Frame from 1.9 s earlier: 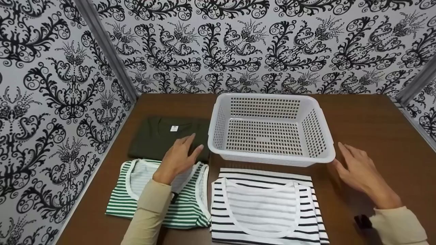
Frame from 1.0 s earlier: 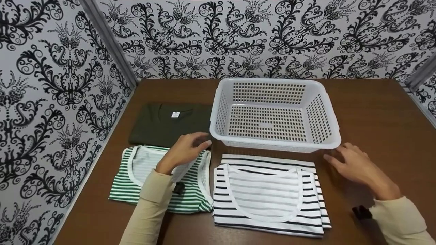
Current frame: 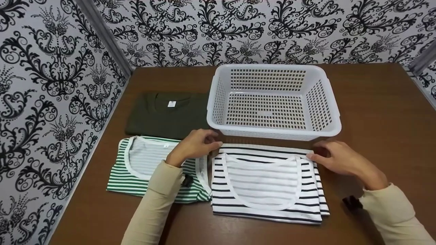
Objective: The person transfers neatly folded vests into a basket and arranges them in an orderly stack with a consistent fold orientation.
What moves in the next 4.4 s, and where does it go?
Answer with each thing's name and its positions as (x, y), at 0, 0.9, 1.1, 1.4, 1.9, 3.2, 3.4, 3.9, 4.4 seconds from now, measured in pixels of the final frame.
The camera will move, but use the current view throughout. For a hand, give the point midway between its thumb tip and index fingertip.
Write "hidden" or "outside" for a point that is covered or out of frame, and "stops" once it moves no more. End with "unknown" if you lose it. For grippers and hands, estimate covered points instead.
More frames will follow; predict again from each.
left hand: (221, 142) (225, 155) (225, 157) (226, 162) (227, 155) (229, 166) (229, 166) (230, 168) (230, 164)
right hand: (312, 153) (306, 164) (305, 166) (307, 171) (302, 164) (304, 175) (304, 178) (306, 178) (307, 173)

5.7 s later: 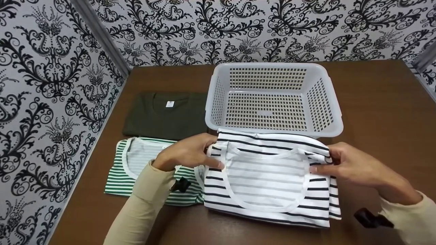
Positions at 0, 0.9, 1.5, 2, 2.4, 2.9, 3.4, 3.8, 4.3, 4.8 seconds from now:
white vest with black stripes: (270, 178) (270, 156) (274, 134) (275, 118) (274, 108) (275, 103) stops
left hand: (229, 164) (223, 146) (227, 123) (229, 110) (231, 100) (233, 93) (235, 91) (235, 92) (234, 94) (233, 95)
right hand: (315, 173) (318, 156) (321, 131) (321, 113) (318, 103) (316, 96) (315, 92) stops

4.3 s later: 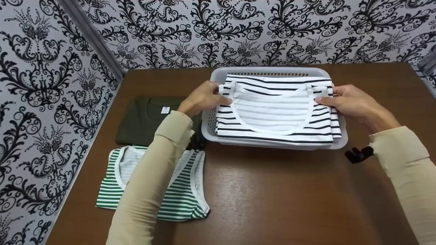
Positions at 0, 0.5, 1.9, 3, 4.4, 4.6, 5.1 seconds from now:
white vest with black stripes: (276, 110) (274, 111) (268, 112) (265, 114) (264, 116) stops
left hand: (232, 101) (231, 102) (226, 107) stops
right hand: (316, 102) (315, 102) (310, 103) (309, 109) stops

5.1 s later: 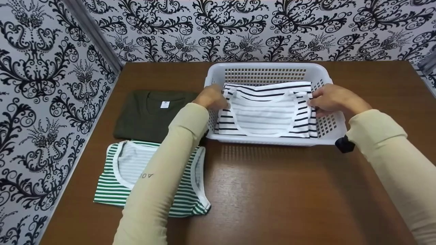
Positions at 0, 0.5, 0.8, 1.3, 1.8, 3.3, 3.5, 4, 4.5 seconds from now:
left hand: (226, 102) (226, 105) (222, 105) (223, 103) (223, 103) (202, 110) (192, 114) (163, 126) (143, 136)
right hand: (309, 107) (310, 107) (310, 107) (310, 108) (310, 106) (263, 129) (255, 139) (235, 173) (226, 186)

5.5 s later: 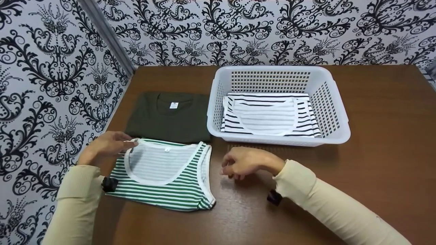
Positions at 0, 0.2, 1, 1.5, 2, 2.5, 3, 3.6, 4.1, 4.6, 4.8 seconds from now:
left hand: (135, 143) (134, 145) (125, 148) (127, 152) (130, 157) (136, 157) (134, 158) (138, 158) stops
right hand: (224, 174) (223, 174) (216, 169) (212, 170) (209, 170) (205, 170) (203, 170) (200, 168) (202, 162) (197, 163) (197, 163)

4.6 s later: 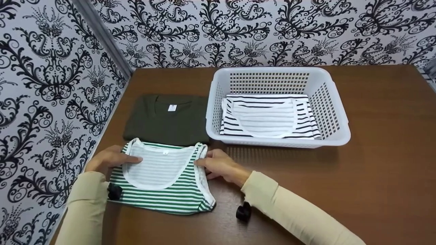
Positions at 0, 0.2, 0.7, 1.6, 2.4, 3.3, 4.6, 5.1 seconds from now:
left hand: (137, 161) (136, 161) (137, 162) (139, 162) (140, 168) (139, 170) (139, 173) (140, 174)
right hand: (196, 166) (196, 166) (197, 166) (194, 169) (200, 158) (200, 157) (197, 163) (196, 163)

